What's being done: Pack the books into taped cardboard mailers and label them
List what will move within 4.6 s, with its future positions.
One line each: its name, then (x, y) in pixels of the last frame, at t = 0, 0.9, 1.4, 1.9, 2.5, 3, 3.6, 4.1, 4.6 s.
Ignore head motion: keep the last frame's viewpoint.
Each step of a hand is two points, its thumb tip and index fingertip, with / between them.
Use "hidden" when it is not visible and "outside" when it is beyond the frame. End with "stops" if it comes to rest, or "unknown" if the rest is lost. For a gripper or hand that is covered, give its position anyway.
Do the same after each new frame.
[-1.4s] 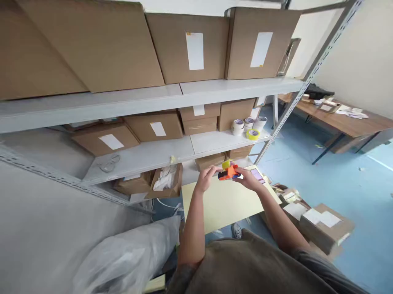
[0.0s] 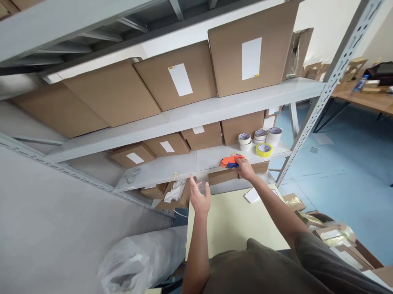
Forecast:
orange book: hidden outside outside outside outside outside outside outside (134, 273)
left hand: (208, 184)/(189, 175) (199, 214)/(198, 205) (181, 249)/(179, 237) outside outside unknown
right hand: (233, 167)/(232, 162) (223, 178)/(219, 170) (206, 216)/(202, 208) (139, 292)/(134, 278) outside outside outside outside (147, 274)/(151, 256)

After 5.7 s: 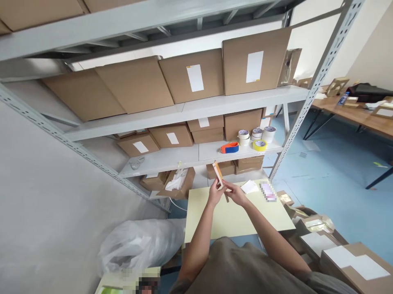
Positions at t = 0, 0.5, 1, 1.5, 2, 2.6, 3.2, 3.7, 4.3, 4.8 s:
orange book: (218, 173) (220, 178) (215, 170) (215, 178) (217, 185) (219, 198) (203, 199) (198, 200) stops
left hand: (227, 185)/(223, 176) (209, 183)/(207, 170) (223, 183)/(219, 174) (209, 188)/(208, 180) (207, 194)/(206, 186) (213, 205)/(210, 200) (199, 210)/(198, 205) (192, 200)/(192, 196) (216, 174)/(214, 169) (215, 174)/(212, 169)
right hand: (225, 192)/(221, 183) (230, 185)/(230, 180) (221, 187)/(218, 180) (228, 182)/(227, 178) (227, 188)/(226, 186) (228, 201)/(229, 199) unknown

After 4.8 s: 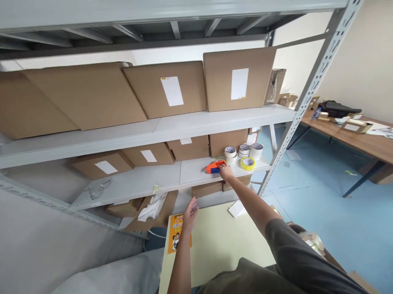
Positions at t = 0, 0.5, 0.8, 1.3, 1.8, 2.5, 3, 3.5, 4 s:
orange and blue tape dispenser: (216, 167) (217, 184) (229, 211) (260, 237) (274, 242) stops
left hand: (199, 206)/(195, 197) (182, 223)/(183, 214) (188, 232)/(189, 223) (202, 246)/(202, 237) (204, 253)/(201, 244) outside outside outside outside
right hand: (220, 171)/(216, 165) (220, 190)/(219, 186) (232, 218)/(230, 216) (263, 247)/(262, 241) (258, 238)/(255, 229) (142, 291)/(137, 278) outside outside outside

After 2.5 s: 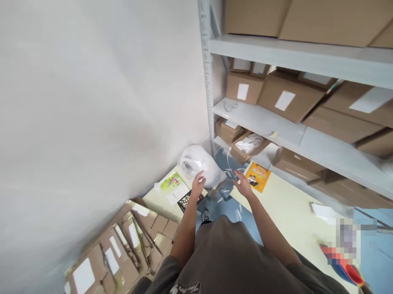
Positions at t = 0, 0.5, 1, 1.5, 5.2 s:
white foam wrap sheet: hidden hidden (186, 166) (185, 156) (273, 208)
left hand: (206, 177)/(204, 172) (184, 175)/(183, 170) (177, 180)/(177, 177) (182, 165)/(179, 161) unknown
right hand: (234, 180)/(233, 172) (192, 170)/(189, 166) (189, 173)/(185, 171) (192, 142)/(192, 139) (334, 257)/(345, 262)

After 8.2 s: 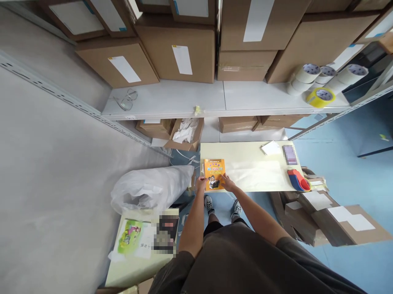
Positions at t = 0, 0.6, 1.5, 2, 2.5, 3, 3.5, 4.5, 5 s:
orange book: (214, 174) (231, 169) (232, 172) (218, 172) (224, 171) (230, 169) (225, 164) (214, 160) (212, 157)
white foam wrap sheet: (246, 176) (247, 173) (240, 174) (226, 174) (238, 171) (233, 172) (225, 166) (214, 163) (212, 159)
left hand: (206, 178)/(206, 177) (233, 177)/(233, 172) (226, 178)/(224, 173) (216, 176)/(214, 172) unknown
right hand: (221, 185)/(219, 175) (236, 170)/(236, 175) (239, 177)/(238, 175) (226, 169)/(222, 172) (251, 173)/(247, 173) (239, 173)/(238, 171) (229, 174)/(228, 175) (224, 160)/(221, 160) (221, 160)/(221, 157)

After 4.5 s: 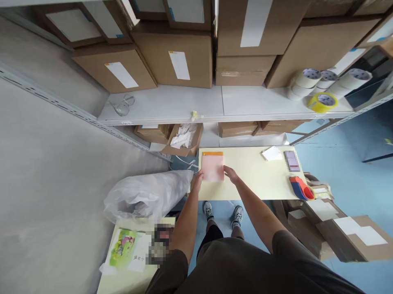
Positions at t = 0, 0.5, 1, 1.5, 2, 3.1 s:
right hand: (223, 166)/(220, 166) (220, 167)/(220, 163) (219, 193)/(215, 186) (182, 287)/(179, 273) unknown

